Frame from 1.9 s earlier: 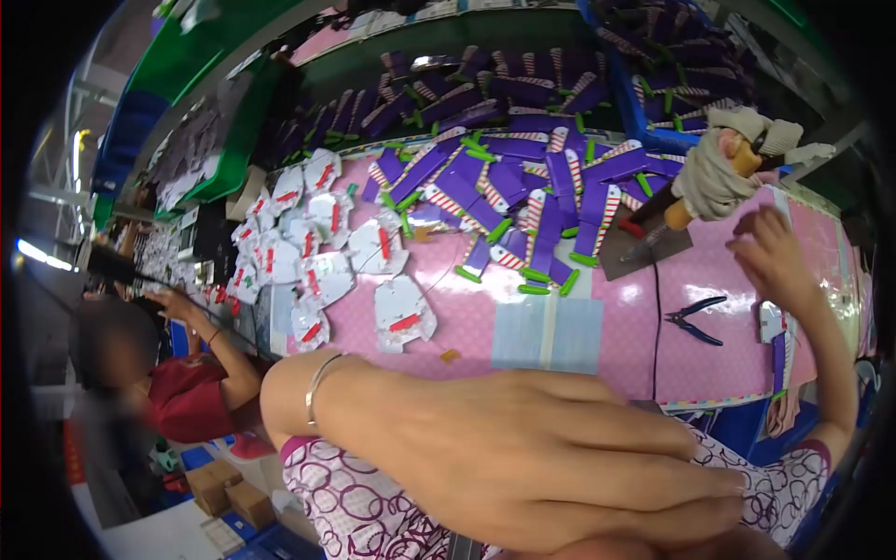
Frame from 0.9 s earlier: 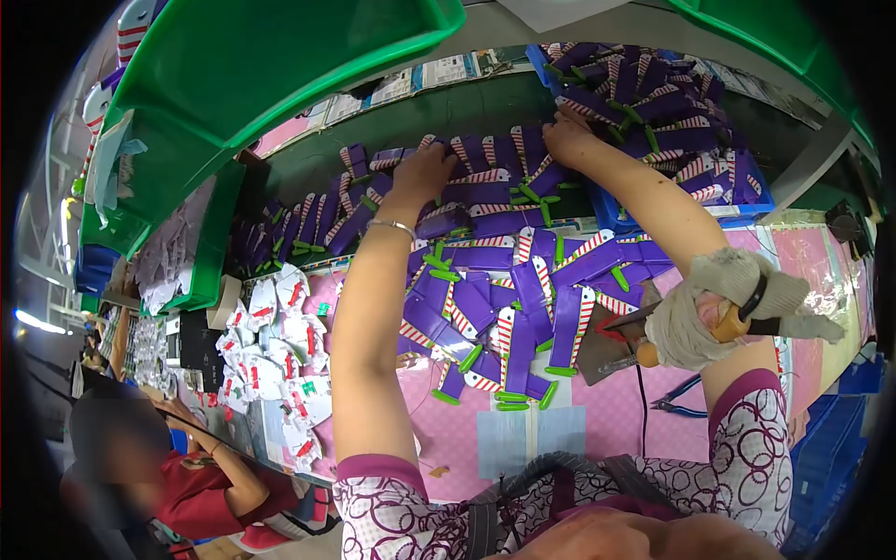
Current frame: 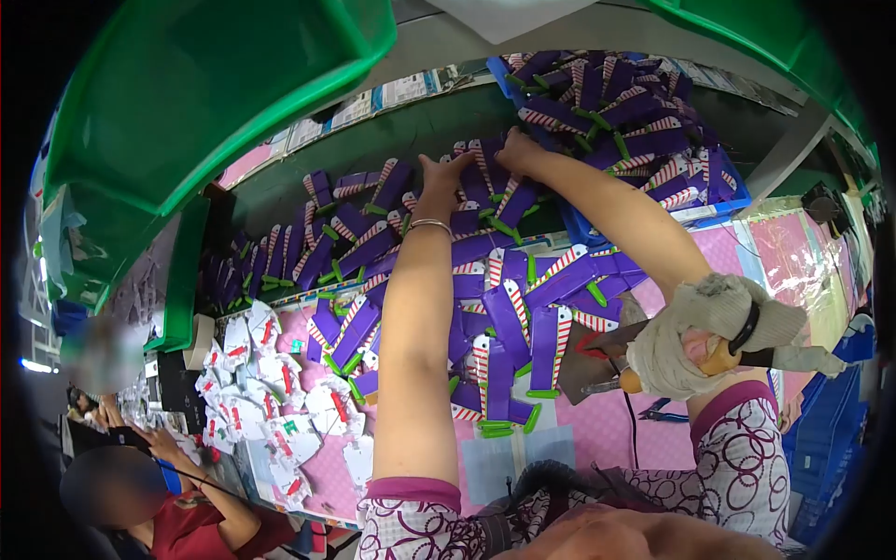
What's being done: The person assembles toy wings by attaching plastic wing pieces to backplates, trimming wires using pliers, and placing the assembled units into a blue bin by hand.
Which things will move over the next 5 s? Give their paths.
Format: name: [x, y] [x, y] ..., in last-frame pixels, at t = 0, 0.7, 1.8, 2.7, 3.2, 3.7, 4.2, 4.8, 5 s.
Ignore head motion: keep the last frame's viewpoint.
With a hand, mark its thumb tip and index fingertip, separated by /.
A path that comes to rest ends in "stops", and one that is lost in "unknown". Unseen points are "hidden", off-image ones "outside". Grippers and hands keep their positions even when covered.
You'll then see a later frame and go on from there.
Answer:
blue-handled cutting pliers: [661, 413] [661, 413] [661, 413] [661, 413] [666, 416] [695, 346] [722, 357] [679, 485] [668, 484]
bunch of purple toy wings: [480, 171] [490, 189] [734, 200] [690, 264] [681, 275] stops
white backplate with red strip: [360, 459] [360, 459] [360, 459] [360, 459] [360, 459] [416, 478] [526, 503] [522, 510] [522, 510]
purple striped toy wing: hidden hidden hidden [678, 332] [678, 332] [668, 352] [709, 359] [609, 552] [603, 545]
left hand: [470, 162]/[434, 151] [478, 138]/[503, 135] [654, 204]/[589, 113] [545, 254]/[551, 226] [404, 504]/[398, 492] [423, 497]/[411, 484] [510, 488]/[528, 481] [604, 553]/[604, 530] [601, 545]/[594, 527]
right hand: [495, 154]/[515, 123] [490, 124]/[505, 128] [652, 182]/[664, 128] [689, 270]/[692, 244] [672, 432]/[677, 394] [695, 352]/[701, 333] [715, 358]/[714, 342] [641, 518]/[642, 474] [639, 515]/[625, 480]

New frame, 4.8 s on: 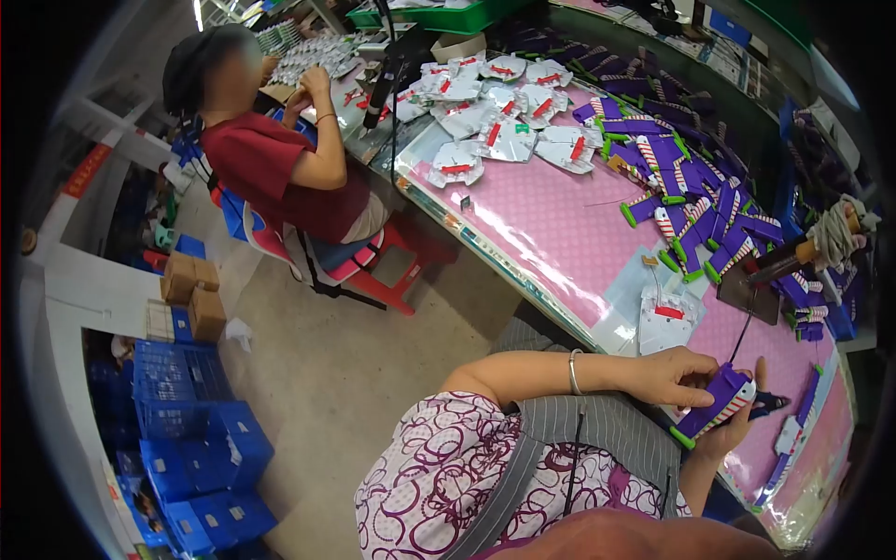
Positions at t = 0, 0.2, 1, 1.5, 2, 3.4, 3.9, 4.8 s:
blue-handled cutting pliers: [767, 405] [750, 412] [650, 408] [680, 397] [678, 380] [701, 330] [712, 305] [715, 303]
white backplate with red strip: [668, 319] [668, 319] [671, 325] [683, 331] [682, 327] [700, 294] [726, 266] [734, 269]
purple striped toy wing: [715, 403] [707, 401] [701, 368] [694, 373] [694, 372] [706, 355] [730, 329] [744, 333]
left hand: [707, 406]/[706, 393] [700, 403]/[695, 389] [656, 335]/[650, 272] [679, 339]/[673, 296] [681, 334]/[678, 292] [702, 322]/[699, 300] [727, 290]/[722, 270] [740, 294]/[733, 275]
right hand: [741, 400]/[759, 362] [730, 407]/[730, 376] [681, 387]/[687, 369] [694, 386]/[707, 363] [692, 370]/[702, 340] [740, 333]/[743, 328] [744, 323]/[750, 312] [749, 320]/[750, 311]

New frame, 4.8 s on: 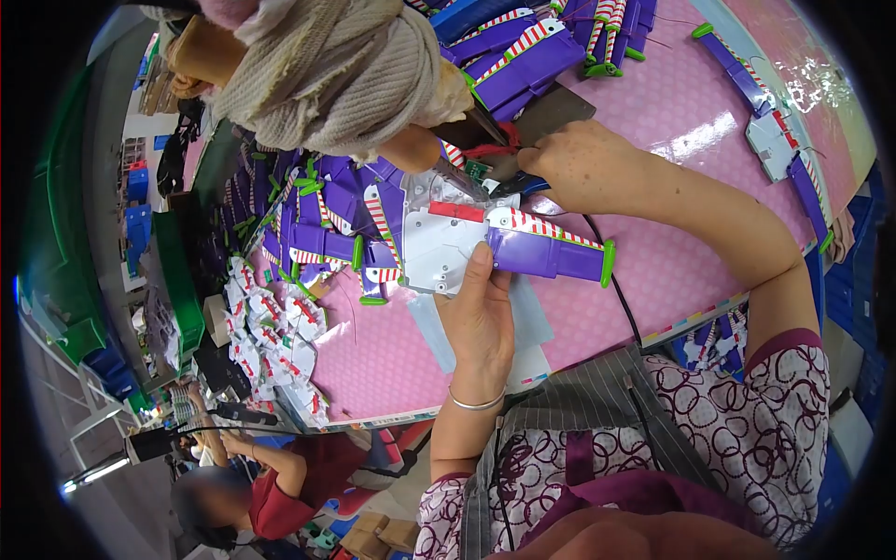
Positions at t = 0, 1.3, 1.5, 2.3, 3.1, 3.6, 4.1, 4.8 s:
blue-handled cutting pliers: [518, 185] [550, 263] [540, 294] [553, 296] [548, 274] [557, 268] stops
white backplate with red strip: [445, 234] [522, 326] [522, 326] [559, 341] [540, 331] [526, 335] stops
purple striped toy wing: [547, 248] [602, 323] [602, 323] [629, 308] [617, 305] [607, 309] stops
purple striped toy wing: [385, 224] [404, 215] [379, 284] [515, 364] [479, 352] [441, 383] stops
left hand: [481, 248]/[458, 224] [406, 193]/[357, 169] [368, 287]/[326, 275] [512, 353]/[502, 343] [486, 356]/[475, 360] outside [528, 535]/[525, 533] outside
right hand: [548, 183]/[538, 169] [564, 266]/[538, 251] [556, 297]/[519, 272] [574, 293]/[558, 288] [559, 290]/[544, 275] stops

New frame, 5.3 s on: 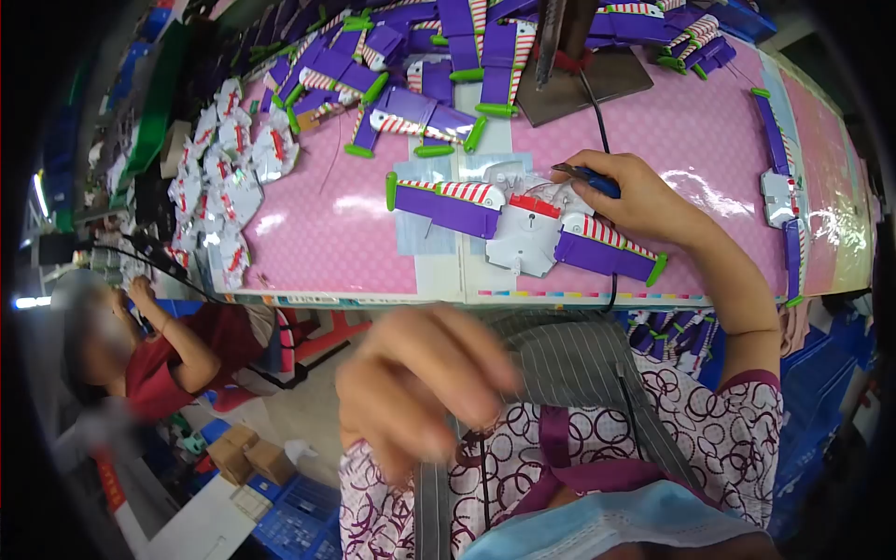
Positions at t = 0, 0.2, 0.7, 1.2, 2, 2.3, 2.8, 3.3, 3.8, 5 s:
blue-handled cutting pliers: [588, 178] [599, 176] [569, 184] [559, 187] [572, 109] [575, 107] [577, 107] [574, 108] hidden [555, 234]
white backplate with red strip: [528, 225] [522, 225] [536, 246] [536, 242] [542, 143] [543, 142] [537, 145] [540, 145] [541, 159] [536, 277]
purple striped toy wing: [609, 249] [608, 258] [606, 278] [605, 281] [606, 222] [608, 222] [610, 227] [612, 223] [617, 227] [594, 304]
purple striped toy wing: [445, 204] [428, 196] [450, 206] [453, 200] [485, 72] [483, 69] [478, 74] [480, 72] [477, 82] [446, 251]
left hand: [423, 445]/[475, 425] [451, 267]/[459, 252] [503, 221]/[513, 202] [504, 216]/[511, 197] [477, 103]/[519, 97] [474, 100]/[519, 95] [462, 113]/[508, 103] [454, 111]/[515, 106] [480, 126]/[518, 112] [521, 272]/[508, 222]
right hand: [583, 188]/[568, 177] [585, 185]/[568, 174] [603, 185]/[599, 167] [599, 186]/[594, 176] [612, 126]/[603, 113] [618, 128]/[608, 116] [618, 131]/[611, 126] [619, 132]/[607, 117] [606, 135]/[601, 120] [606, 238]/[593, 223]

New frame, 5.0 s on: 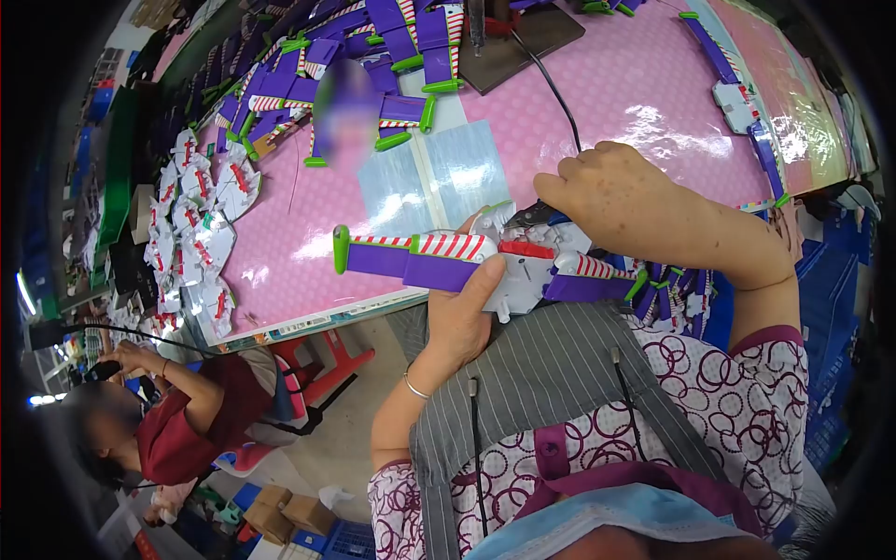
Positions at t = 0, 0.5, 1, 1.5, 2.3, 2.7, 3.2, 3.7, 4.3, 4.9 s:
blue-handled cutting pliers: [532, 216] [542, 208] [668, 219] [765, 113] outside outside outside hidden hidden hidden
white backplate with red strip: [521, 266] [529, 261] [609, 236] [711, 101] hidden hidden hidden hidden hidden hidden
purple striped toy wing: [591, 281] [606, 277] [671, 289] [742, 172] hidden hidden hidden hidden hidden hidden
purple striped toy wing: [416, 259] [422, 247] [514, 188] [684, 31] hidden hidden hidden hidden hidden hidden
white backplate with red strip: [216, 304] [216, 304] [216, 304] [216, 304] [202, 329] [246, 318] [394, 241] [408, 247] [422, 256] [435, 259]
purple striped toy wing: hidden hidden hidden hidden hidden hidden hidden [594, 13] [667, 27] [767, 70]
left hand: [502, 264]/[478, 214] [501, 254]/[485, 228] [591, 222]/[579, 193] [453, 294]/[455, 248] [218, 275]/[192, 267] [269, 314]/[226, 311] [438, 274]/[420, 245] [406, 275]/[391, 263] [408, 283]/[400, 280] [413, 286]/[408, 283]
right hand: [589, 208]/[571, 195] [586, 207]/[573, 191] [657, 217]/[650, 188] [755, 110]/[752, 96] outside outside [620, 5]/outside [626, 23]/[623, 3] outside outside

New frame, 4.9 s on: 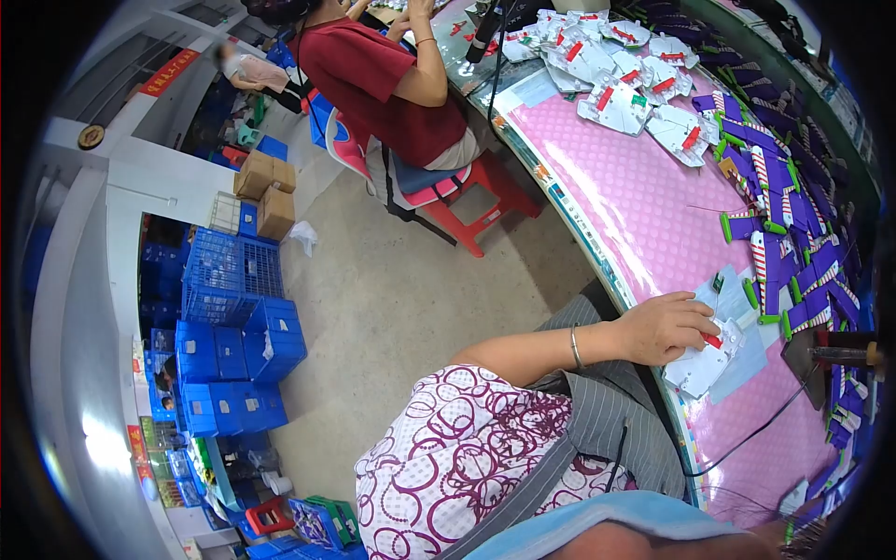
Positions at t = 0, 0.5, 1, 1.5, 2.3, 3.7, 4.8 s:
purple striped toy wing: hidden [812, 489] [805, 484] [802, 479] [738, 440] [730, 450] hidden
left hand: [682, 345]/[695, 346] [683, 344]/[694, 346] [684, 344]/[695, 346] [684, 343]/[694, 346] [714, 432]/[747, 405] [713, 463]/[731, 443] [627, 231]/[630, 230]

